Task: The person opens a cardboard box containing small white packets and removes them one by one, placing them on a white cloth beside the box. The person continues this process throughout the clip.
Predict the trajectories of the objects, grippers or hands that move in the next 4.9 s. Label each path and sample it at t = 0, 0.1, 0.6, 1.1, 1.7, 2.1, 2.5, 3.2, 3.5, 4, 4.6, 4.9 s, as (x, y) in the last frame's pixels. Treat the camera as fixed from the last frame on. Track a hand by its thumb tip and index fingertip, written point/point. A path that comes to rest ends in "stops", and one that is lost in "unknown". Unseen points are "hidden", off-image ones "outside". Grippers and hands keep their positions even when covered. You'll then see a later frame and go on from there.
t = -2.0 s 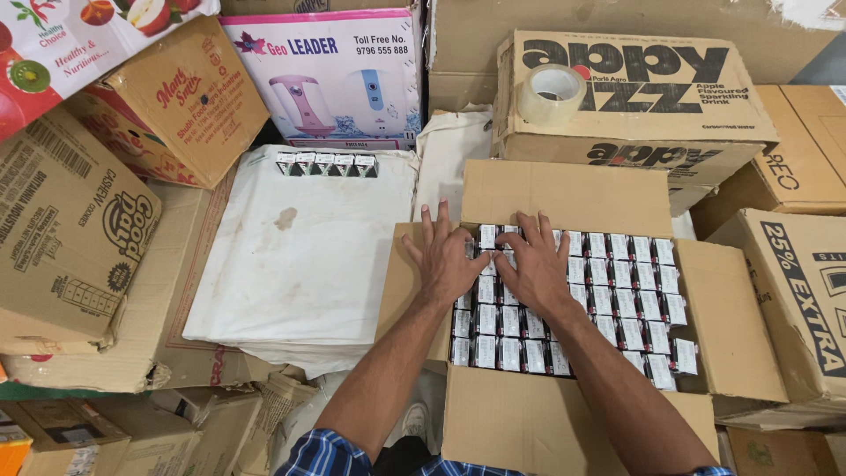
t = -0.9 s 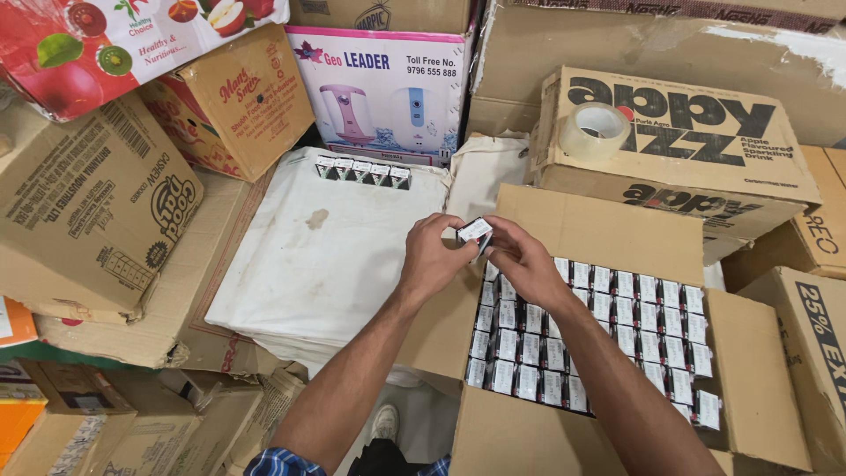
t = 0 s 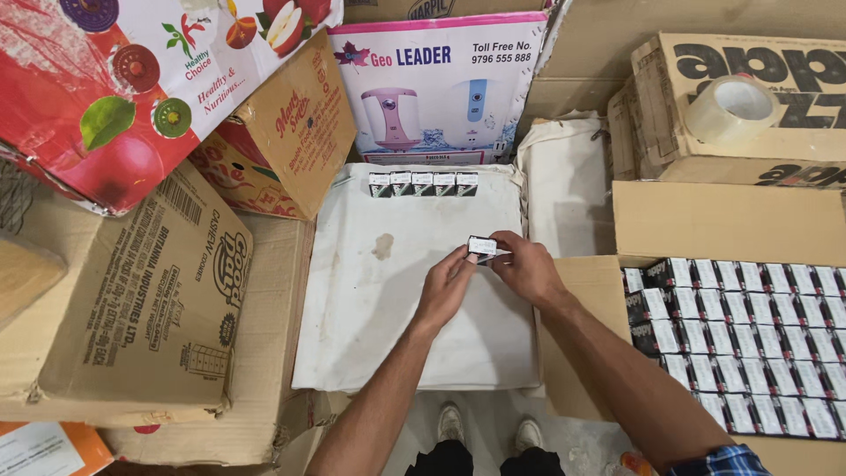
small black juice carton with white top: (482, 249) (483, 248) (493, 218) (491, 189) (490, 184) stops
left hand: (478, 254)/(474, 243) (474, 247)/(475, 243) (503, 218)/(482, 211) (506, 198)/(477, 196) (485, 209)/(467, 200) (470, 205)/(457, 175) (471, 263)/(471, 208) (598, 331)/(587, 276) (638, 340)/(626, 314) (669, 325)/(630, 318) (663, 308)/(625, 309) (655, 307)/(622, 304)
right hand: (496, 265)/(490, 239) (496, 264)/(491, 242) (507, 228)/(504, 211) (505, 196)/(499, 181) (498, 184)/(502, 155) (497, 191)/(508, 156) (534, 255)/(540, 203) (682, 313)/(668, 261) (690, 318)/(671, 300) (680, 320)/(660, 310) (678, 320)/(649, 299) (678, 319)/(646, 297)

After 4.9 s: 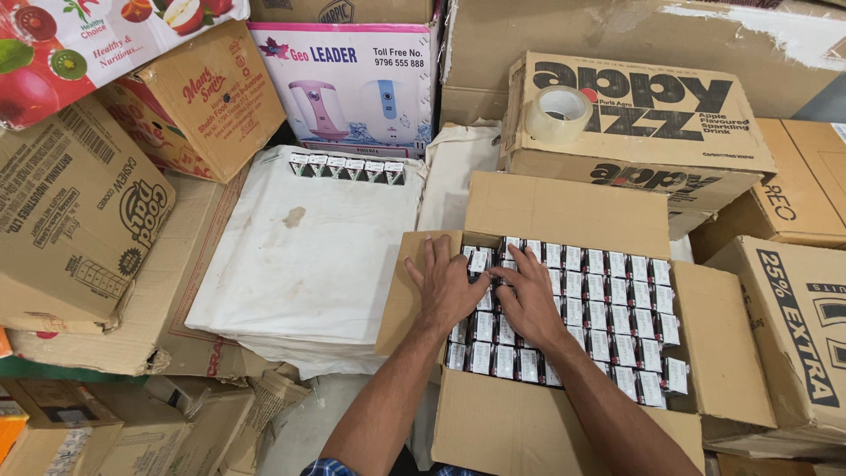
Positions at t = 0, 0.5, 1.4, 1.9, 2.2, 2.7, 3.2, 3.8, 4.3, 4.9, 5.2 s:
small black juice carton with white top: (478, 262) (477, 255) (347, 230) (377, 218) (388, 196) (389, 184) stops
left hand: (486, 276)/(465, 274) (475, 268)/(462, 251) (329, 224)/(340, 220) (347, 207)/(369, 217) (361, 186)/(379, 194) (366, 177)/(381, 185) (370, 210)/(372, 192) (305, 217)/(324, 182) (335, 243)/(357, 200) (459, 291)/(467, 274) (470, 302)/(477, 284)
right hand: (503, 288)/(488, 271) (496, 272)/(493, 244) (364, 250)/(367, 223) (395, 230)/(394, 216) (405, 209)/(404, 195) (399, 198)/(402, 183) (404, 199)/(415, 175) (371, 218)/(388, 173) (428, 251)/(441, 198) (501, 297)/(488, 265) (488, 305)/(477, 284)

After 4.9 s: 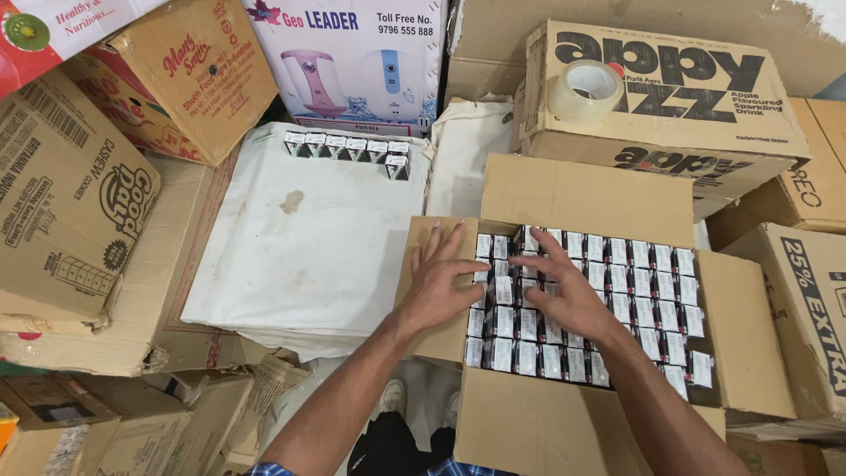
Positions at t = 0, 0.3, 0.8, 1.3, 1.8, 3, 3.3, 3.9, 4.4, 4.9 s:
small black juice carton with white top: (504, 290) (502, 290) (501, 273) (476, 237) (394, 223) (367, 170) (372, 167) stops
left hand: (482, 288)/(489, 268) (492, 299)/(498, 278) (491, 300)/(495, 268) (472, 264)/(461, 223) (388, 248)/(377, 218) (364, 182)/(360, 173) (368, 182)/(365, 173) (354, 185)/(355, 163) (312, 184)/(330, 137) (381, 236)/(398, 184)
right hand: (527, 294)/(511, 259) (512, 302)/(498, 279) (507, 293)/(499, 259) (482, 257)/(485, 203) (406, 238)/(403, 208) (378, 176)/(373, 166) (384, 175)/(376, 163) (379, 178)/(383, 150) (373, 184)/(382, 146) (463, 231)/(457, 192)

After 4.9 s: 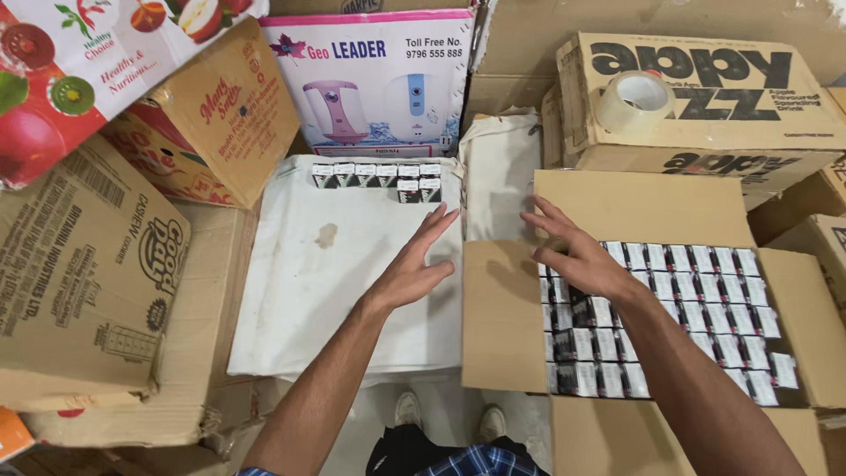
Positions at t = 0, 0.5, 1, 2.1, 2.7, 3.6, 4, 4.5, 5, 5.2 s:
small black juice carton with white top: (583, 345) (583, 345) (574, 327) (450, 264) (384, 242) (387, 196) stops
left hand: (450, 269)/(459, 212) (566, 332)/(576, 302) (570, 350)/(566, 310) (444, 286)/(434, 240) (366, 237)/(372, 235) (367, 191)/(377, 188) (377, 199)/(375, 182) (400, 237)/(401, 187) (529, 332)/(544, 312) (559, 361)/(561, 337)
right hand: (534, 255)/(520, 215) (592, 335)/(576, 327) (581, 349)/(567, 314) (462, 278)/(454, 247) (396, 253)/(392, 232) (398, 204)/(393, 190) (386, 203)/(381, 175) (439, 233)/(437, 190) (576, 318)/(544, 286) (591, 364)/(578, 362)

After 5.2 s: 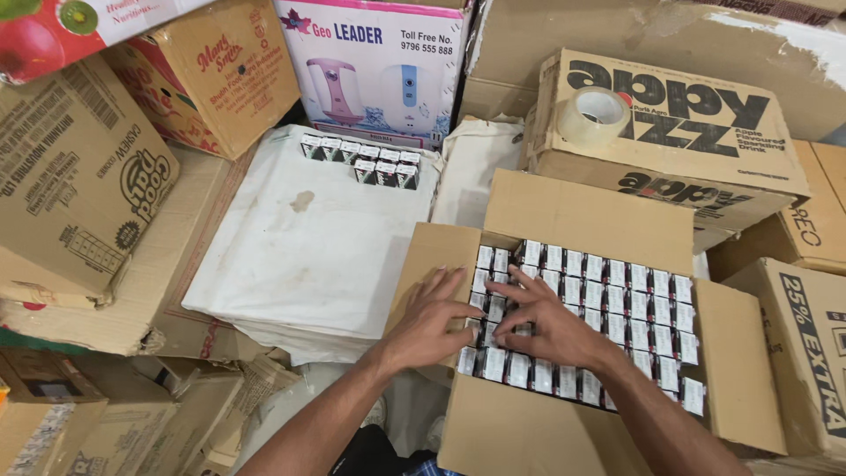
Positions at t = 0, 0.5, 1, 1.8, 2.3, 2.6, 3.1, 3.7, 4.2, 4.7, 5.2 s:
small black juice carton with white top: hidden (491, 350) (489, 332) (391, 245) (337, 215) (332, 196) (339, 169) stops
left hand: (472, 336)/(484, 317) (477, 349)/(477, 343) (478, 352)/(480, 324) (386, 265)/(382, 230) (329, 217)/(331, 205) (312, 194)/(325, 194) (314, 158)/(332, 168) (319, 155)/(332, 159) (315, 182)/(328, 164) (397, 261)/(405, 229) (488, 362)/(500, 341)
right hand: (499, 342)/(490, 339) (489, 371)/(486, 336) (489, 353)/(485, 317) (397, 264)/(396, 229) (350, 231)/(347, 210) (350, 211)/(342, 197) (353, 183)/(349, 169) (359, 182)/(354, 157) (349, 205)/(358, 164) (460, 270)/(453, 222) (517, 374)/(498, 349)

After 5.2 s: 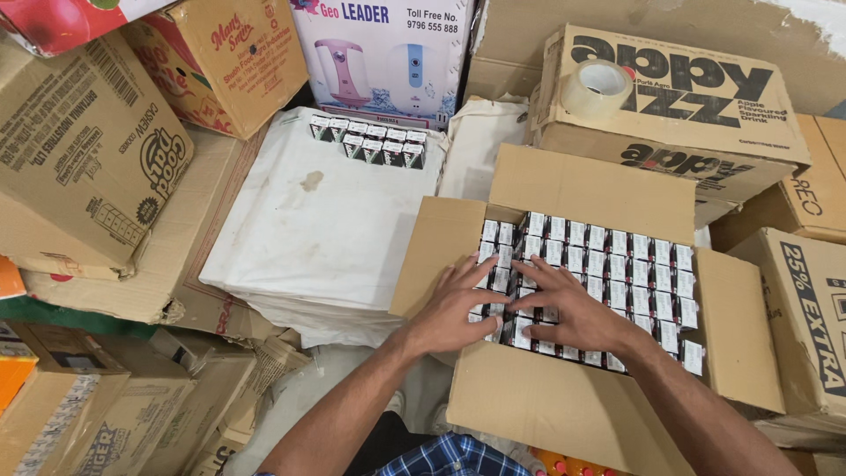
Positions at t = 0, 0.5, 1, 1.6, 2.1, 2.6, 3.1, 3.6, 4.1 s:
small black juice carton with white top: (522, 333) (508, 331) (498, 327) (458, 268) (365, 215) (334, 182) (328, 154) (338, 147) (327, 137)
left hand: (496, 324)/(508, 304) (500, 332)/(499, 313) (508, 343)/(485, 335) (454, 281)/(449, 266) (350, 222)/(352, 198) (314, 174)/(325, 176) (319, 171)/(321, 148) (331, 165)/(331, 144) (319, 163)/(324, 139)
right hand: (525, 334)/(506, 311) (517, 340)/(498, 321) (506, 334)/(491, 316) (466, 288)/(461, 248) (373, 232)/(376, 207) (347, 193)/(345, 179) (338, 162)/(336, 148) (346, 159)/(345, 141) (330, 144)/(342, 111)

